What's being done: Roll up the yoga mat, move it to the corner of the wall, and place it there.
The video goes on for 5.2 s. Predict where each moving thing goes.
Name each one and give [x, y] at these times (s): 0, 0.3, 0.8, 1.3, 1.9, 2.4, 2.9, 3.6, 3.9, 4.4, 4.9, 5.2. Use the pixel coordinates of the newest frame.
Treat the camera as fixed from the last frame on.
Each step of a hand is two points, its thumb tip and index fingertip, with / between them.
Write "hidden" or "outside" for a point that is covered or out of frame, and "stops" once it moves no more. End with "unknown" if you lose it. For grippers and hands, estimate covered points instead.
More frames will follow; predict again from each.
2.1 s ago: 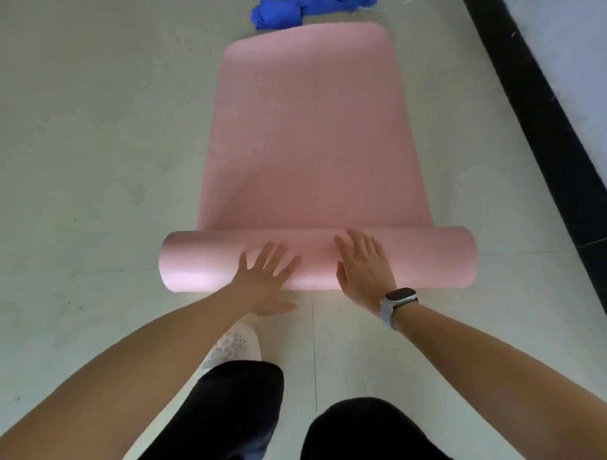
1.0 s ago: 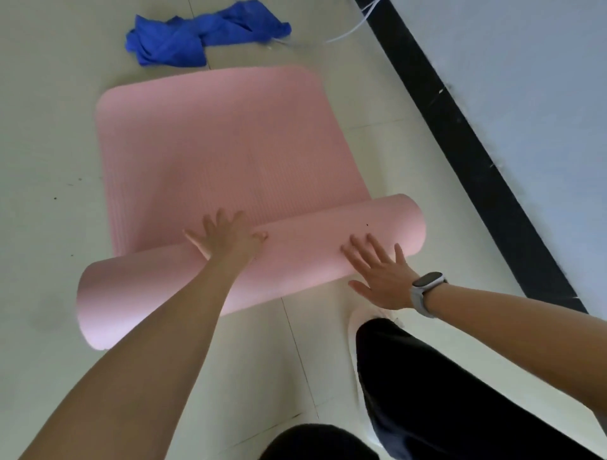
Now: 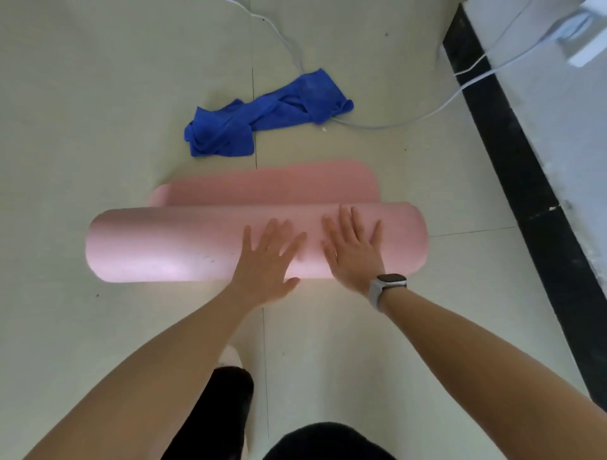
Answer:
pink yoga mat: [258, 232] [245, 198] [243, 178] [250, 166] hidden hidden hidden hidden hidden hidden hidden hidden
left hand: [298, 284]/[301, 232] [306, 220]/[299, 169] [332, 208]/[327, 164] [329, 205]/[335, 138] unknown
right hand: [325, 244]/[325, 217] [334, 190]/[340, 176] [374, 192]/[417, 186] [385, 181]/[411, 179] unknown

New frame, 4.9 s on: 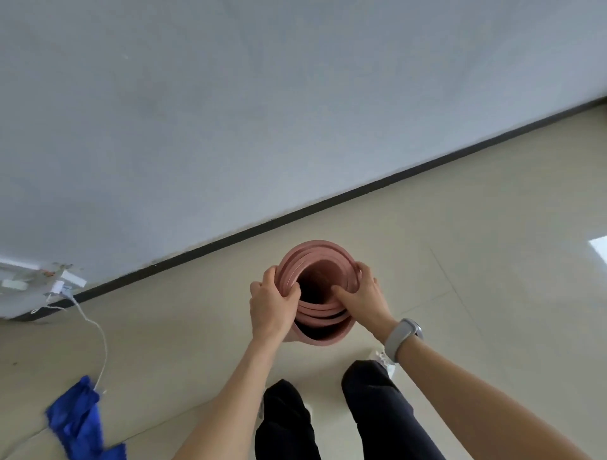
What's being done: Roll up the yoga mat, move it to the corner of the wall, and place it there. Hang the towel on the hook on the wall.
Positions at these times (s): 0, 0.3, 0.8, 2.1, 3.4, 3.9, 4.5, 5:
pink yoga mat: [318, 291] [409, 259] [606, 213] outside outside outside outside hidden
left hand: [296, 279]/[277, 260] [508, 223]/[482, 201] outside outside outside outside outside outside
right hand: [333, 282]/[352, 258] [551, 246]/[553, 238] outside outside outside outside outside outside

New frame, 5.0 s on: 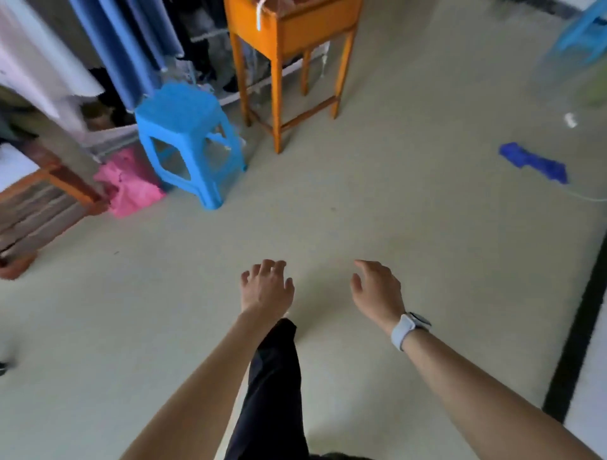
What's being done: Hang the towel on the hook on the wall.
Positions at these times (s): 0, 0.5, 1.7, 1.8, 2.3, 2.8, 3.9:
blue towel: [534, 162] [534, 162] [534, 162] [534, 162] [534, 162] [545, 162] outside
left hand: [289, 275]/[283, 258] [430, 121]/[430, 117] [591, 41]/[592, 43] [596, 49]/[597, 51] [543, 129]/[545, 129] [526, 149]/[526, 152] outside
right hand: [357, 274]/[357, 261] [476, 147]/[481, 145] outside outside [552, 140]/[552, 143] [530, 159]/[529, 159] outside

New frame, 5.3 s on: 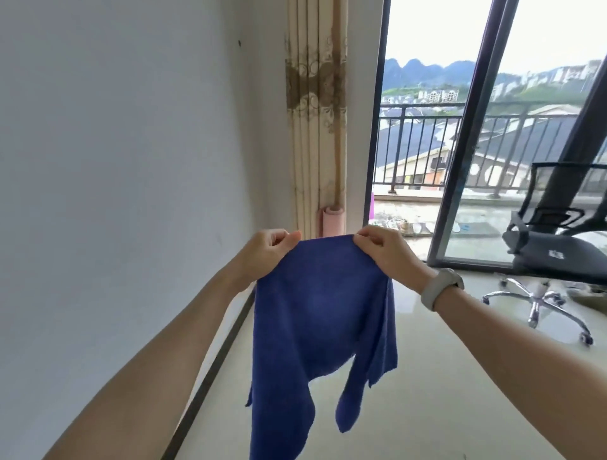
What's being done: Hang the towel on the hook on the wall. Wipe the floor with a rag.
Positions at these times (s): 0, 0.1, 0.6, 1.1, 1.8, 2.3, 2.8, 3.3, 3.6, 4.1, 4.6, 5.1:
blue towel: [321, 322] [327, 293] [302, 200] [276, 148] [247, 114] [224, 99] [223, 124] [223, 124] hidden hidden hidden hidden
left hand: [300, 230]/[292, 256] [308, 204]/[305, 221] [287, 121]/[286, 127] [267, 86]/[264, 92] [251, 54]/[249, 58] [231, 54]/[236, 50] [242, 87]/[243, 78] [250, 150]/[242, 140] [300, 188]/[295, 184] [457, 247]/[465, 258] outside unknown
right hand: [353, 236]/[350, 249] [353, 206]/[351, 216] [301, 131]/[305, 139] [283, 86]/[283, 87] [266, 65]/[262, 65] [247, 50]/[242, 47] [255, 79]/[252, 73] [252, 134]/[245, 132] [279, 172]/[276, 174] [393, 242]/[396, 252] outside unknown

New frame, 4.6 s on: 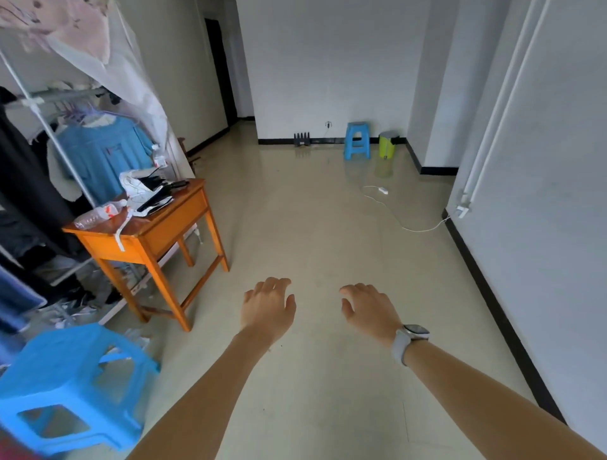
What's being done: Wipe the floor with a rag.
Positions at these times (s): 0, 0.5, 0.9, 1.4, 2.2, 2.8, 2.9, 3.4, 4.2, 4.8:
left hand: [290, 292]/[288, 275] [289, 211]/[287, 207] [317, 168]/[317, 165] [323, 144]/[322, 143] [331, 120]/[331, 120] [329, 111]/[327, 110] [328, 109]/[326, 109] [338, 105]/[337, 105] [350, 124]/[350, 123] [348, 127]/[349, 127]
right hand: [344, 296]/[340, 287] [326, 209]/[326, 208] [341, 173]/[341, 172] [340, 145]/[340, 145] [344, 122]/[344, 121] [340, 111]/[340, 111] [339, 110]/[339, 110] [347, 106]/[348, 107] [355, 124]/[356, 124] [355, 127]/[356, 128]

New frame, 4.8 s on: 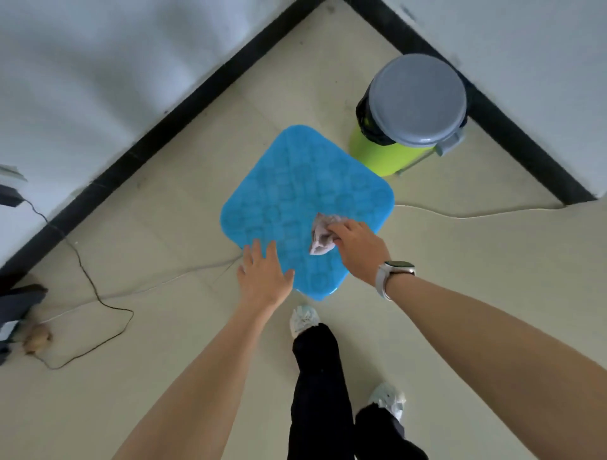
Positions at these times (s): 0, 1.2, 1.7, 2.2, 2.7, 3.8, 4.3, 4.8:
small grey rag: [325, 233] outside hidden hidden hidden outside outside outside
left hand: [290, 267]/[268, 236] outside unknown
right hand: [341, 236]/[332, 224] outside unknown

